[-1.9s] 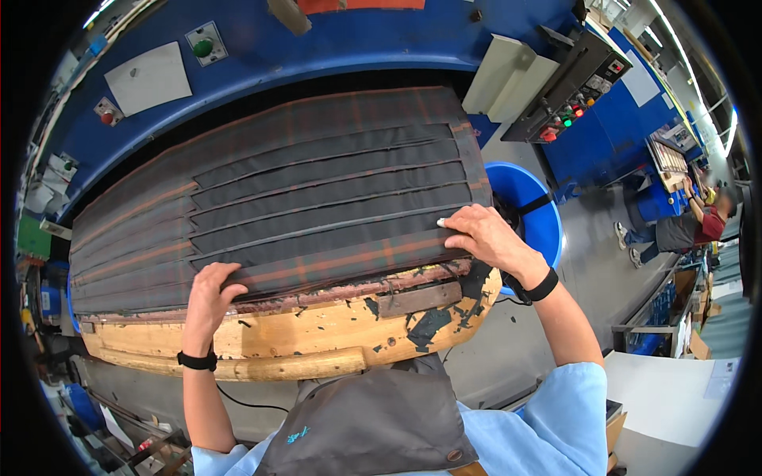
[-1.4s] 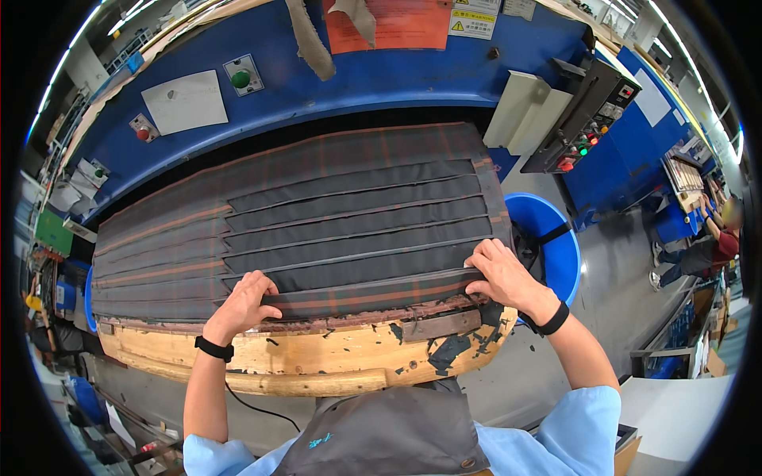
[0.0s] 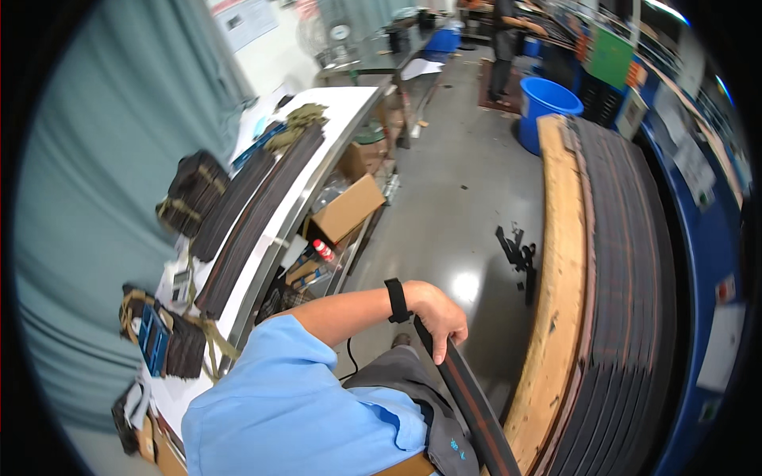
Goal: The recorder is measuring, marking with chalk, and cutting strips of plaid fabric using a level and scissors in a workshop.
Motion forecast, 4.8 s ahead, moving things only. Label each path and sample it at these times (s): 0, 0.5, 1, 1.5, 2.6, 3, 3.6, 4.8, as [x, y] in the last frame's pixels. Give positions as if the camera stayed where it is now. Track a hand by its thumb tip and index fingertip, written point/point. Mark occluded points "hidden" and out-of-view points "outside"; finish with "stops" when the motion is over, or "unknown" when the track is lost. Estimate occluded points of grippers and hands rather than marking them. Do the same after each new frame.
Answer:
plaid fabric strip with orange stripe: [482, 422] [406, 303] [338, 213] [291, 183] [219, 193] [241, 207] [259, 219] [249, 212]
left hand: [432, 364]/[441, 344] [337, 283]/[344, 273] [270, 231]/[265, 222] [232, 226]/[225, 230] [187, 245]/[187, 249] [207, 258]/[208, 262] [222, 280]/[226, 287] [234, 249]/[220, 234]
right hand: outside [545, 377]/[543, 370] [453, 202]/[455, 200] [371, 132]/[376, 132] [252, 138]/[260, 141] [267, 153]/[276, 155] [287, 162]/[294, 163] [277, 159]/[285, 157]

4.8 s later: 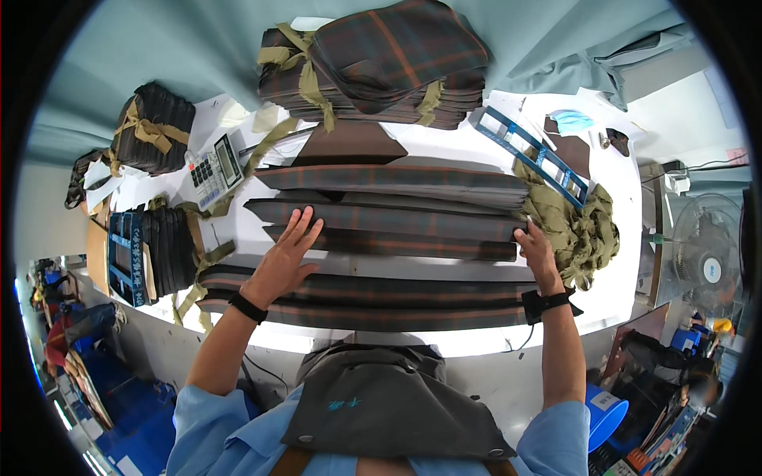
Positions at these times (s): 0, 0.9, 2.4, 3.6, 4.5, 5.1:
left hand: [313, 270]/[321, 224] [309, 249]/[303, 216] outside outside outside outside
right hand: [517, 230]/[525, 223] [544, 248]/[553, 232] outside outside outside outside

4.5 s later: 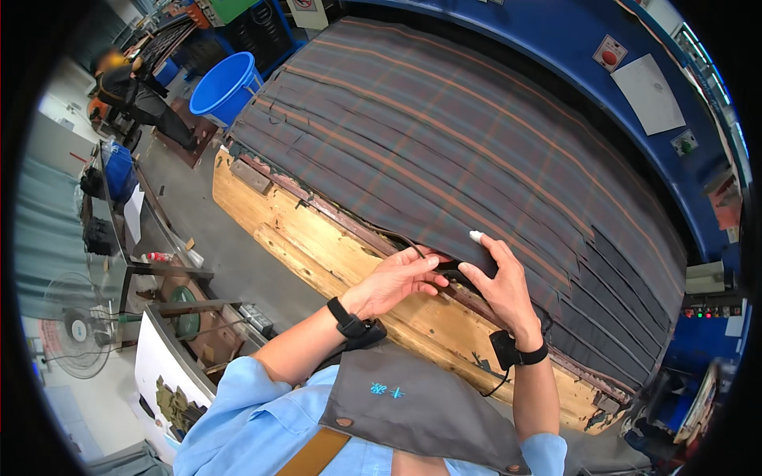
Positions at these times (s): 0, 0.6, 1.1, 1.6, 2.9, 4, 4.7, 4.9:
long dark plaid fabric strip: [375, 215] [392, 222] [401, 219] [409, 220] [403, 256] [410, 255] [414, 251] [416, 251]
left hand: [432, 257]/[444, 255] [447, 266]/[450, 269] [448, 268]/[447, 269] [447, 264]/[454, 269] [421, 292]/[432, 277] [424, 288]/[434, 274] stops
right hand: [465, 267]/[477, 235] [476, 254]/[475, 239] [478, 248]/[475, 235] [474, 283]/[487, 246] [451, 338]/[444, 314] [445, 294]/[450, 281] [454, 290]/[454, 277] [451, 287]/[451, 273]

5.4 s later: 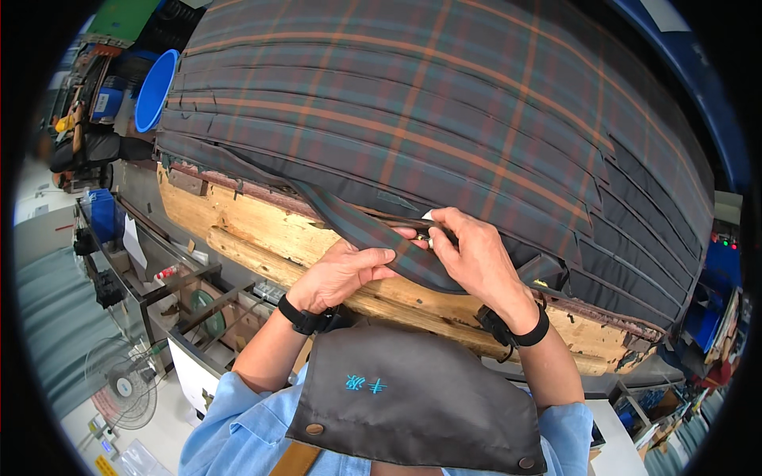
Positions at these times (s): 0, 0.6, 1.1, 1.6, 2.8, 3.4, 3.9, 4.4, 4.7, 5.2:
long dark plaid fabric strip: [360, 227] [360, 238] [369, 235] [376, 232] [376, 230] [369, 229] [368, 231] [368, 234] [362, 234] [360, 242]
left hand: [396, 252]/[412, 230] [391, 257]/[410, 235] [400, 272]/[419, 235] [408, 278]/[421, 237] [404, 255]/[420, 226] [407, 244]/[411, 246] [407, 243]/[405, 255] [397, 230]/[416, 237] [388, 233]/[404, 231] [350, 220]/[374, 216]
right hand: [434, 233]/[434, 222] [427, 293]/[435, 262] [429, 299]/[441, 265] [424, 292]/[436, 250] [411, 283]/[434, 234] [438, 253]/[443, 250] [439, 248]/[451, 265] [421, 294]/[424, 260] [437, 304]/[439, 273] [460, 305]/[462, 282]

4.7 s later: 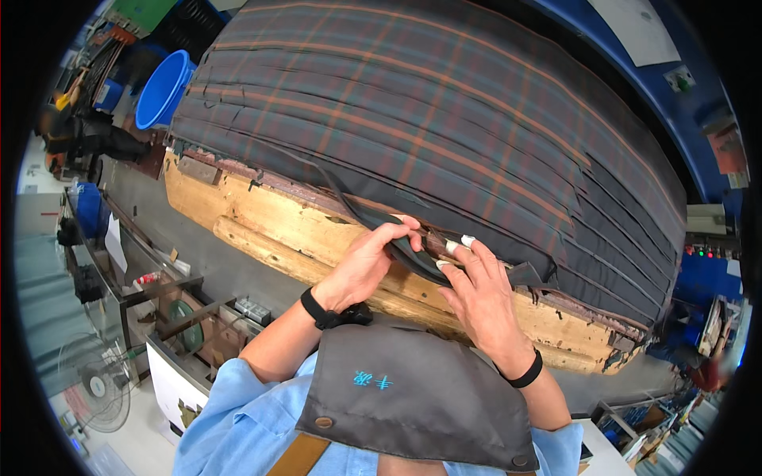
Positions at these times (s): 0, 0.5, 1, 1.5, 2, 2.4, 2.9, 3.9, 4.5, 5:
long dark plaid fabric strip: [379, 226] [381, 229] [371, 227] [364, 230] [389, 225] [381, 220] [372, 228] [317, 198] [333, 247] [362, 267]
left hand: [403, 225]/[416, 225] [376, 205]/[397, 204] [347, 191]/[370, 184] [344, 192]/[372, 181] [417, 250]/[434, 231] [417, 250]/[433, 233] [385, 213]/[408, 228] [254, 157]/[281, 151] [192, 176]/[206, 153] [249, 206]/[252, 193]
right hand: [443, 294]/[446, 263] [464, 294]/[467, 269] [424, 296]/[439, 256] [411, 277]/[424, 267] [433, 254]/[425, 254] [431, 262]/[431, 267] [423, 272]/[429, 274] [533, 338]/[535, 322] [541, 332]/[540, 339] [555, 335]/[553, 336]

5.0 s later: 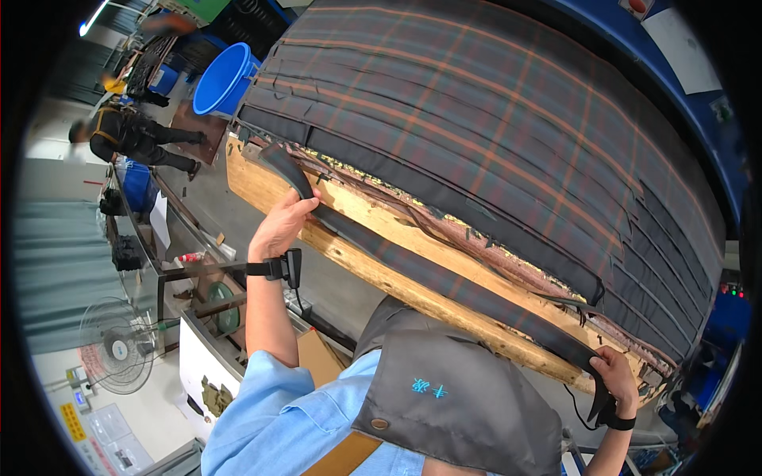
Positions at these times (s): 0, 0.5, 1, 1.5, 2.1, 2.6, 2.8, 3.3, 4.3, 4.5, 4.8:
long dark plaid fabric strip: [423, 271] [415, 243] [417, 241] [418, 241] [429, 235] [429, 264] [432, 268] stops
long dark plaid fabric strip: [426, 161] [426, 161] [426, 161] [426, 161] [426, 161] [426, 161] [426, 161] [426, 161] [433, 167] [436, 163] [436, 172]
left hand: [315, 199]/[318, 187] [296, 166]/[296, 168] [294, 164]/[292, 166] [291, 164]/[290, 164] [269, 168]/[284, 167] [260, 168]/[276, 163] [261, 171]/[266, 164] [399, 185]/[419, 179] [470, 192]/[478, 188] [467, 201]/[480, 199] [404, 167]/[440, 188]
right hand: [592, 360]/[591, 361] [592, 358]/[592, 367] [591, 353]/[591, 365] [591, 353]/[591, 365] [600, 342]/[598, 348] [597, 354]/[596, 354] [600, 357]/[598, 357] [614, 317]/[618, 310] [522, 218]/[539, 179] [533, 212]/[551, 166] [561, 252]/[581, 199]

